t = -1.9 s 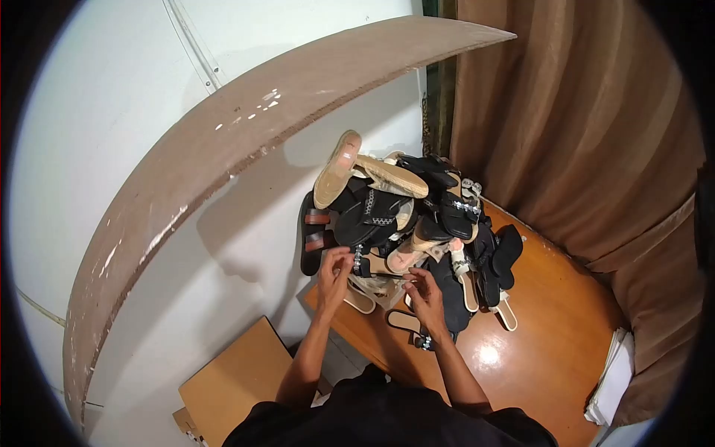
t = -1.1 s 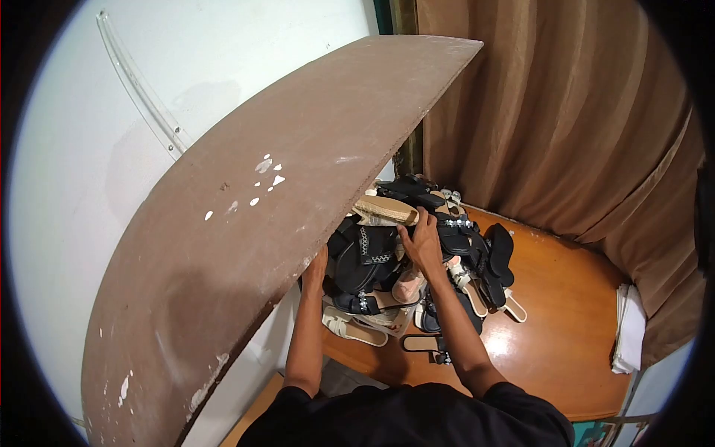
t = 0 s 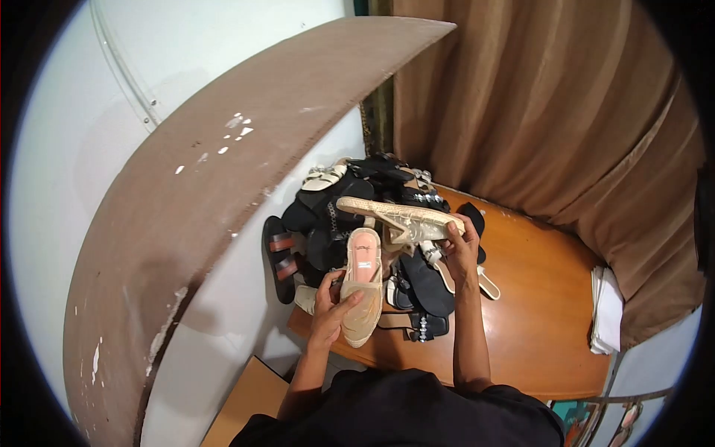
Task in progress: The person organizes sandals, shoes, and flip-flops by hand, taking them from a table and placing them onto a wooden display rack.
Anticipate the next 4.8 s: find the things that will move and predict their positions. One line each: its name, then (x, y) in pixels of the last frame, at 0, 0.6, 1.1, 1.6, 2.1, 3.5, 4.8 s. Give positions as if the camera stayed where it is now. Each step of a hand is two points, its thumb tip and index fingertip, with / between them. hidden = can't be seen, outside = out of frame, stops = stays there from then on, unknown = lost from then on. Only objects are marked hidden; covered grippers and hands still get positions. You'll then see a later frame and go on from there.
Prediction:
beige espadrille mule: (362, 286) (386, 293) (396, 320) (395, 325) (396, 323) (387, 329) (386, 310)
beige espadrille mule: (402, 217) (429, 229) (433, 252) (435, 260) (437, 259) (446, 267) (425, 263)
left hand: (361, 294)/(350, 275) (388, 306)/(372, 279) (380, 319)/(386, 299) (373, 313)/(382, 305) (370, 301)/(385, 301) (370, 304)/(382, 308) (359, 290)/(393, 294)
right hand: (449, 222)/(448, 216) (484, 227)/(482, 219) (492, 232)/(484, 211) (489, 234)/(482, 210) (488, 228)/(477, 208) (504, 230)/(486, 207) (462, 228)/(456, 212)

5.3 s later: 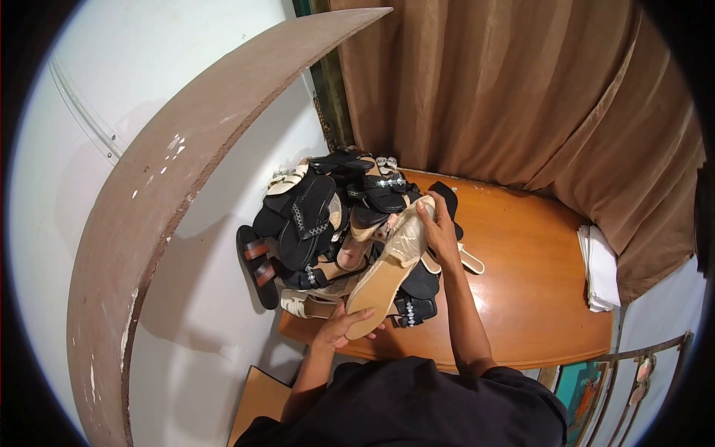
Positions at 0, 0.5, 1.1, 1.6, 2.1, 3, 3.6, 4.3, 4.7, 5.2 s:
beige espadrille mule: (378, 291) (381, 294) (381, 295) (420, 281) (486, 349) outside (611, 427) (633, 418) stops
beige espadrille mule: (402, 248) (403, 252) (406, 257) (445, 233) (517, 315) (586, 433) (624, 421) hidden (639, 410) (636, 410)
left hand: (371, 310)/(377, 297) (374, 305)/(379, 293) (374, 304)/(374, 290) (415, 295)/(412, 272) (483, 352)/(491, 322) outside/(579, 435) (614, 426)/(622, 417) (639, 414)/(645, 404) stops
right hand: (418, 204)/(428, 193) (413, 220)/(424, 202) (420, 228)/(438, 211) (432, 290)/(467, 248) (497, 362)/(526, 335) outside (611, 433)/(615, 435) unknown

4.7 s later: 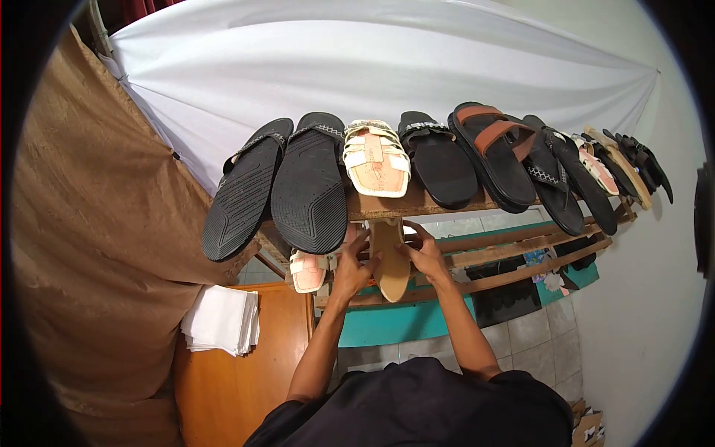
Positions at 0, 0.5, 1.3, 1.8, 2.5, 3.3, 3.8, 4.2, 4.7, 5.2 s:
left hand: (379, 255)/(367, 231) (384, 253)/(373, 234) (386, 266)/(373, 243) (385, 264)/(372, 243) (371, 291)/(359, 271) (300, 412)/(299, 394) outside outside unknown
right hand: (396, 244)/(403, 222) (397, 244)/(401, 230) (395, 245)/(399, 226) (394, 244)/(396, 226) (405, 268)/(410, 251) (362, 374)/(351, 364) outside outside unknown

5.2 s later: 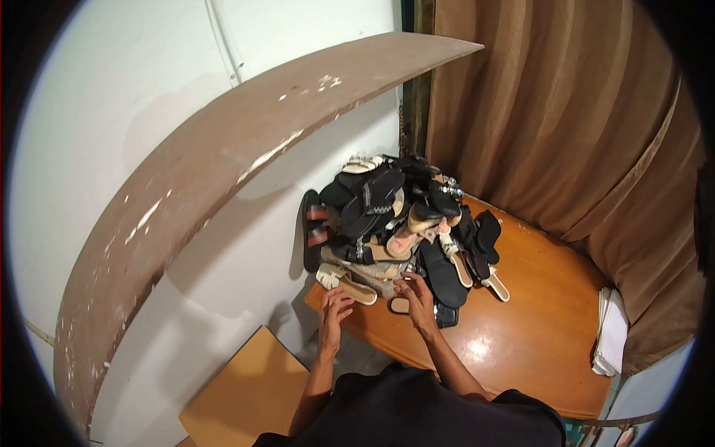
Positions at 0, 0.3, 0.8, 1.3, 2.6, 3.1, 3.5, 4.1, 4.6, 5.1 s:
black flip-flop with patterned straps: (371, 203) (371, 203) (370, 203) (341, 234) (337, 235) (335, 258) (330, 258) (329, 244) (318, 239) (369, 239)
black flip-flop with patterned straps: hidden hidden hidden hidden hidden hidden hidden (381, 183) (373, 212) (379, 209)
black rhinestone slide sandal: hidden hidden hidden (374, 191) (377, 224) (377, 218) stops
left hand: (334, 297)/(341, 288) (348, 248)/(343, 245) (349, 224)/(349, 223) (343, 265)/(328, 246) (339, 262)/(325, 247) (329, 263)/(319, 252) (323, 264)/(314, 251) (329, 259)/(313, 241) (326, 266)/(308, 255) (344, 272)/(335, 257)
right hand: (405, 285)/(402, 274) (412, 256)/(410, 247) (400, 247)/(398, 242) (386, 218)/(394, 220) (401, 249)/(397, 233) (353, 201)/(352, 189) (342, 196)/(349, 189) (391, 208)/(398, 186) (383, 253)/(377, 237) (403, 235)/(401, 229)

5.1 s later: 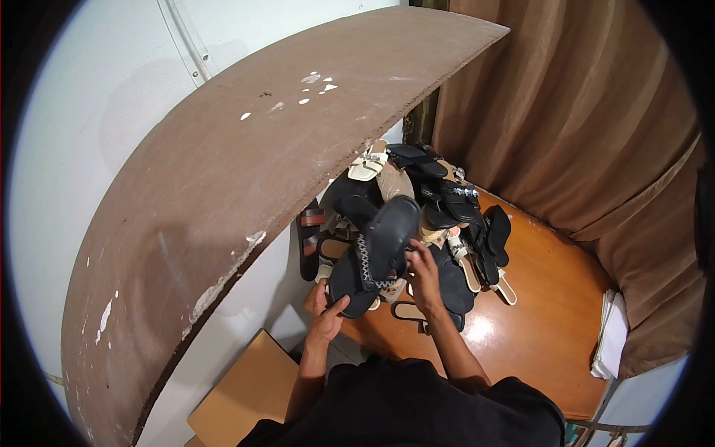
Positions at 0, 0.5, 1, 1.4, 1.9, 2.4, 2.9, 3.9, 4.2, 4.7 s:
black flip-flop with patterned straps: (374, 256) (391, 277) (353, 279) (382, 289) (373, 286) (339, 278) (331, 268) (336, 247) stops
black flip-flop with patterned straps: (363, 212) (363, 212) (363, 212) (363, 212) (363, 212) (388, 238) (407, 236) (398, 273) (402, 270) (418, 258)
left hand: (347, 297)/(335, 277) (329, 275)/(354, 257) (339, 275)/(350, 265) (375, 288)/(372, 273) (354, 286)/(355, 277) (318, 283)/(321, 272) (308, 271)/(317, 260) (318, 241)/(338, 235) (319, 238)/(340, 237) (315, 232)/(334, 235)
right hand: (413, 253)/(410, 243) (427, 306)/(430, 282) (386, 305)/(384, 297) (389, 308)/(394, 289) (406, 276)/(402, 283) (419, 262)/(420, 257) (442, 274)/(452, 256) (445, 302)/(447, 290) (443, 299)/(441, 281) (457, 284)/(458, 268)

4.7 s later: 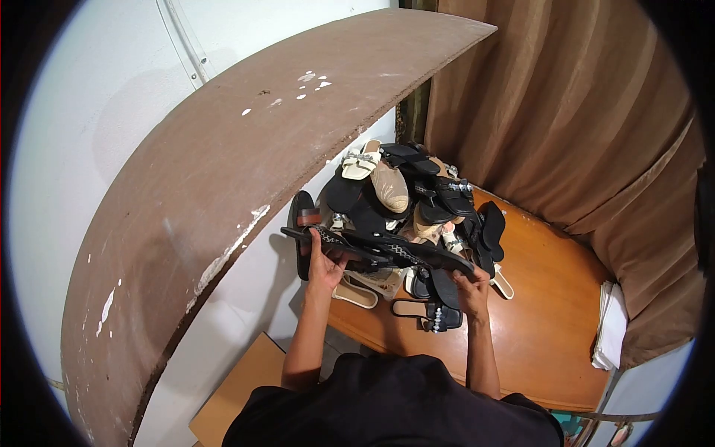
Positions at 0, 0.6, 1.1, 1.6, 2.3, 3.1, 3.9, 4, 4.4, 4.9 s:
black flip-flop with patterned straps: (335, 246) (344, 249) (339, 249) (347, 249) (350, 249) (342, 249) (371, 251) (374, 249) (384, 268) (382, 269)
black flip-flop with patterned straps: (413, 251) (415, 255) (413, 273) (411, 268) (414, 268) (405, 275) (425, 284) (418, 280) (408, 273) (404, 273)
left hand: (311, 229)/(330, 232) (323, 235)/(342, 238) (310, 239)/(341, 235) (325, 238)/(346, 237) (329, 237)/(349, 237) (325, 248)/(356, 238) (364, 243)/(358, 232) (373, 249)/(367, 236) (378, 254)/(380, 260) (380, 256)/(384, 249)
right hand: (452, 277)/(453, 261) (444, 282)/(445, 263) (455, 297)/(453, 283) (446, 296)/(445, 277) (448, 297)/(447, 278) (421, 304)/(420, 279) (439, 249)/(441, 232) (431, 241)/(434, 225) (423, 236)/(429, 224) (420, 238)/(426, 221)

